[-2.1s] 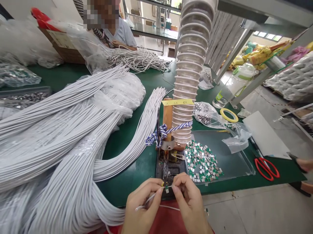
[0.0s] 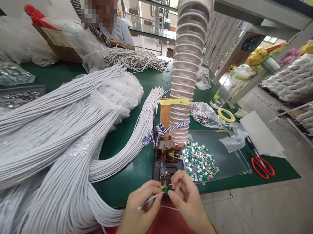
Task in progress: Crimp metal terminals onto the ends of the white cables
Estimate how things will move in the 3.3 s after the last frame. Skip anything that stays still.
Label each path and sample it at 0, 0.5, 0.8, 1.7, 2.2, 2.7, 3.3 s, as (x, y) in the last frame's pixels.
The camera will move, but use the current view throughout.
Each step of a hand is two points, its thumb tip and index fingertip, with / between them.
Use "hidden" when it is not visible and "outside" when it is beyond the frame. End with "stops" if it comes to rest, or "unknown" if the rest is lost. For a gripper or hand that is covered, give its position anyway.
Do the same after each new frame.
white cable ends: (157, 204) (154, 197) (153, 197) (161, 218) (164, 221) (160, 208) (154, 196)
small green and metal terminal: (165, 189) (163, 185) (163, 186) (167, 211) (171, 214) (166, 199) (163, 185)
left hand: (161, 193)/(165, 201) (157, 185)/(160, 198) (158, 186)/(161, 198) unknown
right hand: (169, 191)/(172, 189) (168, 185)/(167, 189) (168, 187)/(167, 192) (167, 217)/(172, 224) (174, 217)/(175, 226) (175, 206)/(172, 206) (169, 186)/(166, 192)

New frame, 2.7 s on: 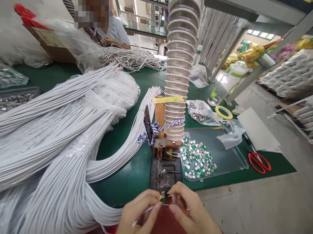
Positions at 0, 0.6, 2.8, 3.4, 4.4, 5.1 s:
white cable ends: (157, 205) (151, 194) (159, 203) (158, 200) (162, 207) (156, 202)
small green and metal terminal: (163, 196) (160, 182) hidden hidden (206, 210) hidden
small green and metal terminal: hidden hidden hidden hidden (190, 163) (162, 193)
left hand: (158, 201)/(161, 213) (155, 184)/(156, 195) unknown
right hand: (172, 202)/(169, 203) (166, 184)/(163, 190) (165, 201)/(161, 207) (161, 200)/(159, 206) (190, 160)/(190, 166) (166, 195)/(163, 195)

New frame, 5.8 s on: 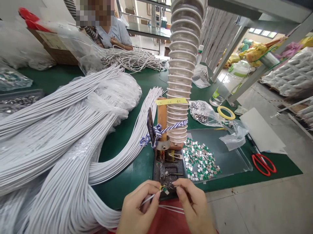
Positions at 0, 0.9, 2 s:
small green and metal terminal: (166, 190) (162, 185) (164, 189)
left hand: (158, 193)/(159, 203) (158, 188)/(159, 199) (160, 194)/(160, 211)
right hand: (178, 187)/(172, 190) (167, 188)/(167, 194) (167, 191)/(169, 193)

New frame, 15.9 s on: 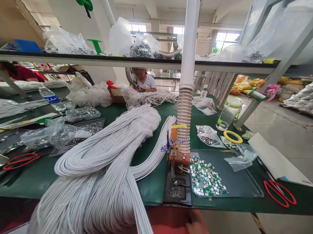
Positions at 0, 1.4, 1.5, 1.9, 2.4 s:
bundle of white cables: (134, 208) (133, 229) (135, 226) (137, 217) (135, 222)

